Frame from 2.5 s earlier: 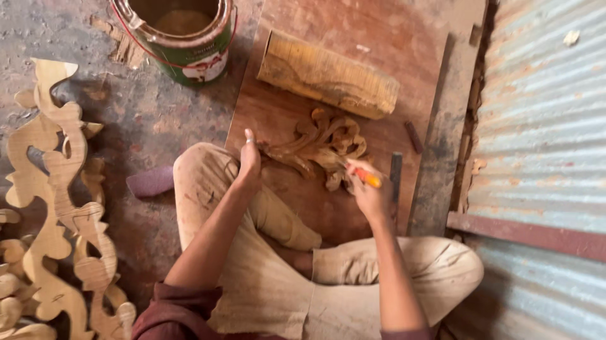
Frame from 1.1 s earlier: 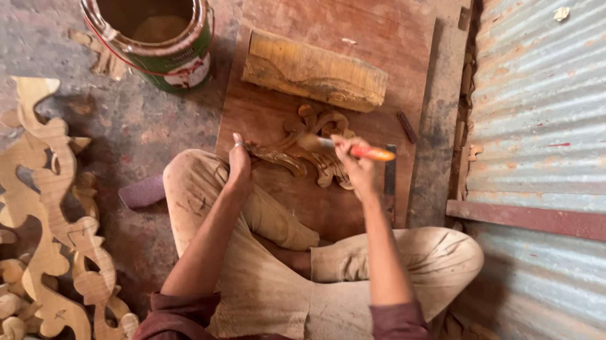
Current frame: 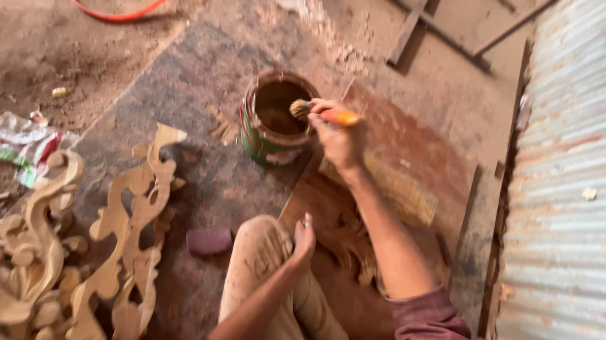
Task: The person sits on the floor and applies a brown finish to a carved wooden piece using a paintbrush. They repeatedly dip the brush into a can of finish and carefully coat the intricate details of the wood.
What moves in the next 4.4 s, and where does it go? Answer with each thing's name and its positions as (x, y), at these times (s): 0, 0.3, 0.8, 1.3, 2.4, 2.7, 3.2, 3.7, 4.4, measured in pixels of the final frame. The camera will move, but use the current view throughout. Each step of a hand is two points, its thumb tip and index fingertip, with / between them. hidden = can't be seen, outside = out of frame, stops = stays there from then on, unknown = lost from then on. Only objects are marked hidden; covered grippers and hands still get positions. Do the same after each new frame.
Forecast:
paintbrush with red-orange handle: (324, 113) (260, 97) (267, 107) (311, 160) (414, 246) (406, 251) (409, 253) (404, 286) (402, 288)
carved wooden leaf ornament: (348, 246) (338, 244) (342, 247) (357, 251) (356, 232) (357, 230) (359, 229) (362, 232) (367, 230)
left hand: (307, 217)/(311, 224) (306, 219)/(311, 228) (306, 218)/(308, 225) (307, 219)/(310, 227) (304, 204)/(311, 211) (306, 202)/(317, 211) stops
right hand: (312, 113)/(316, 112) (259, 110)/(257, 103) (275, 123)/(270, 111) (312, 163)/(304, 163) (419, 247)/(423, 248) (398, 249)/(401, 249) (400, 254)/(403, 254) (399, 279)/(402, 278) (403, 295)/(405, 295)

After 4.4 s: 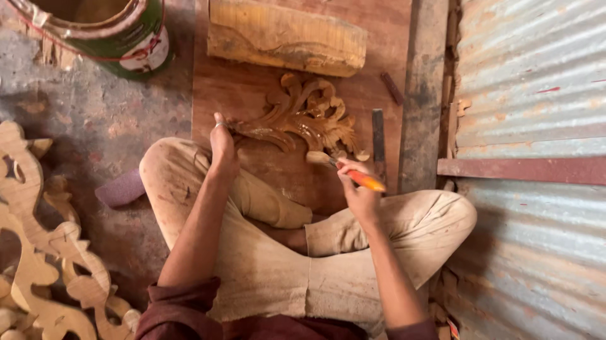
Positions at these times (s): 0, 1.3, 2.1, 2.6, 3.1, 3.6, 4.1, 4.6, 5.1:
paintbrush with red-orange handle: (345, 169) (367, 155) (366, 135) (358, 138) (361, 142) (378, 153) (360, 156) (367, 160) (382, 158)
carved wooden leaf ornament: (301, 121) (298, 128) (298, 140) (292, 132) (291, 124) (294, 122) (294, 122) (297, 125) (299, 128)
left hand: (219, 120)/(240, 125) (215, 118)/(235, 122) (213, 127)/(234, 132) (210, 118)/(229, 122) (209, 116)/(230, 121) (206, 114)/(228, 119) (208, 115)/(230, 121) stops
right hand: (347, 175)/(350, 173) (361, 151)/(362, 148) (357, 130)/(360, 127) (357, 132)/(358, 130) (359, 143)/(360, 142) (379, 154)/(382, 153) (362, 160)/(362, 160) (363, 161)/(366, 159) (375, 153)/(375, 154)

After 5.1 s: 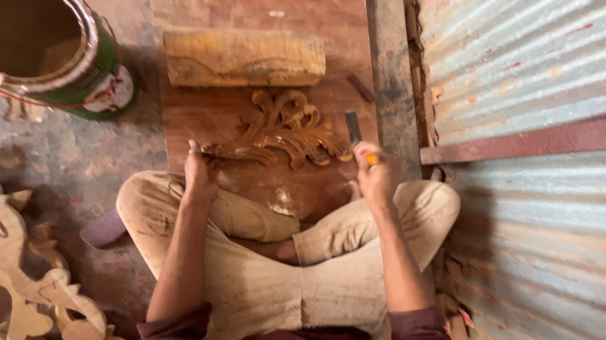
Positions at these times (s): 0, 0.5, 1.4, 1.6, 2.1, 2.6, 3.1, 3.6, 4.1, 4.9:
paintbrush with red-orange handle: (363, 156) (367, 150) (337, 107) (325, 105) (309, 119) (315, 128) (302, 108) (310, 99) (295, 98) (335, 91)
left hand: (191, 141)/(213, 144) (192, 142)/(214, 143) (192, 142)/(215, 143) (192, 142)/(215, 144) (194, 143)/(214, 145) (195, 144)/(218, 146) (196, 144)/(216, 148) (202, 142)/(222, 149) (225, 152)/(229, 151) (223, 152)/(229, 156)
right hand: (356, 151)/(356, 152) (365, 149)/(366, 147) (330, 105)/(329, 104) (324, 106)/(326, 104) (311, 120)/(310, 117) (318, 125)/(313, 125) (301, 115)/(303, 112) (308, 99)/(308, 96) (291, 104)/(294, 103) (328, 93)/(330, 94)

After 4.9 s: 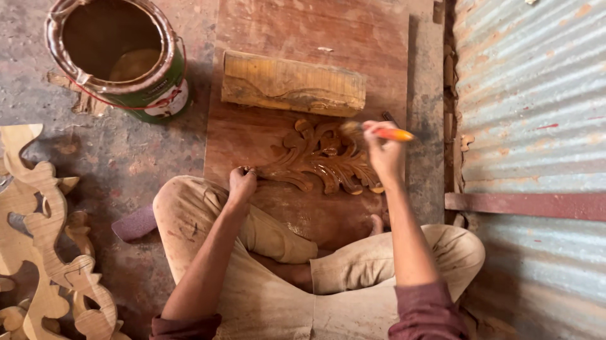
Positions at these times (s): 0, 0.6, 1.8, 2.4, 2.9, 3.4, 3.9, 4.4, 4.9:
paintbrush with red-orange handle: (375, 131) (343, 150) (296, 167) (279, 165) (283, 173) (321, 202) (319, 181) (355, 193) (363, 181)
left hand: (254, 170)/(259, 174) (252, 164)/(260, 171) (235, 155)/(252, 167) (229, 150)/(251, 161) (228, 154)/(263, 163) (231, 152)/(253, 163) (236, 152)/(260, 167) stops
right hand: (368, 132)/(369, 133) (344, 140)/(342, 148) (303, 173)/(294, 176) (281, 167)/(281, 164) (279, 176)/(281, 174) (321, 202)/(316, 199) (315, 184)/(317, 178) (350, 191)/(352, 191) (365, 184)/(364, 180)

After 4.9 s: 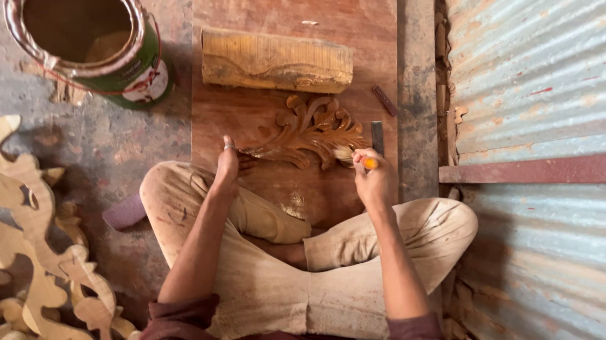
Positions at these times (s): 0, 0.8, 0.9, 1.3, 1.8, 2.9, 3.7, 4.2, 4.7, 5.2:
paintbrush with red-orange handle: (356, 159) (315, 119) (308, 112) (302, 121) (315, 123) (319, 110) (293, 136) (300, 121) (363, 121) (359, 113)
carved wooden leaf ornament: (307, 138) (301, 143) (299, 140) (301, 145) (301, 144) (304, 143) (323, 137) (301, 144) (307, 135) (304, 141)
left hand: (226, 137)/(250, 150) (229, 142)/(251, 154) (230, 142)/(255, 155) (234, 142)/(251, 155) (235, 143)/(250, 161) (231, 144)/(250, 156) (234, 139)/(251, 154) (242, 138)/(249, 150) (242, 138)/(244, 151) (232, 141)/(244, 150)
right hand: (358, 162)/(357, 157) (310, 117)/(311, 113) (305, 112)/(306, 112) (305, 121)/(302, 122) (313, 130)/(312, 128) (310, 117)/(311, 116) (293, 131)/(288, 133) (299, 122)/(295, 122) (350, 117)/(351, 115) (353, 113)/(357, 113)

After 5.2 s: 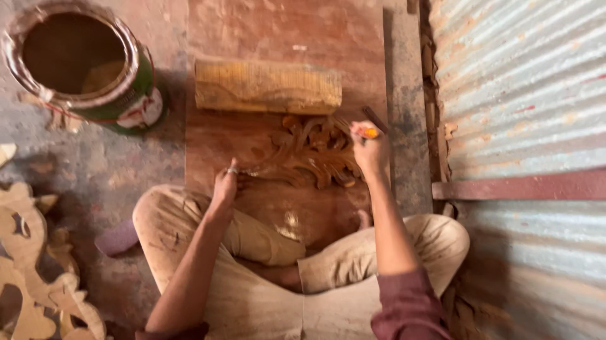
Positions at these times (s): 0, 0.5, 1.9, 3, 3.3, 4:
paintbrush with red-orange handle: (359, 131) (343, 128) (419, 176) (310, 177) (288, 163) (289, 163)
carved wooden leaf ornament: (305, 159) (301, 158) (294, 142) (262, 130) (230, 121) (243, 134)
left hand: (234, 159)/(246, 167) (235, 160)/(245, 168) (215, 167)/(230, 162) (181, 138)/(177, 128) (150, 168)/(146, 165) (151, 189)/(155, 168)
right hand: (353, 131)/(357, 131) (345, 126)/(342, 125) (409, 169)/(418, 167) (305, 176)/(310, 175) (281, 164)/(284, 163) (275, 162)/(280, 159)

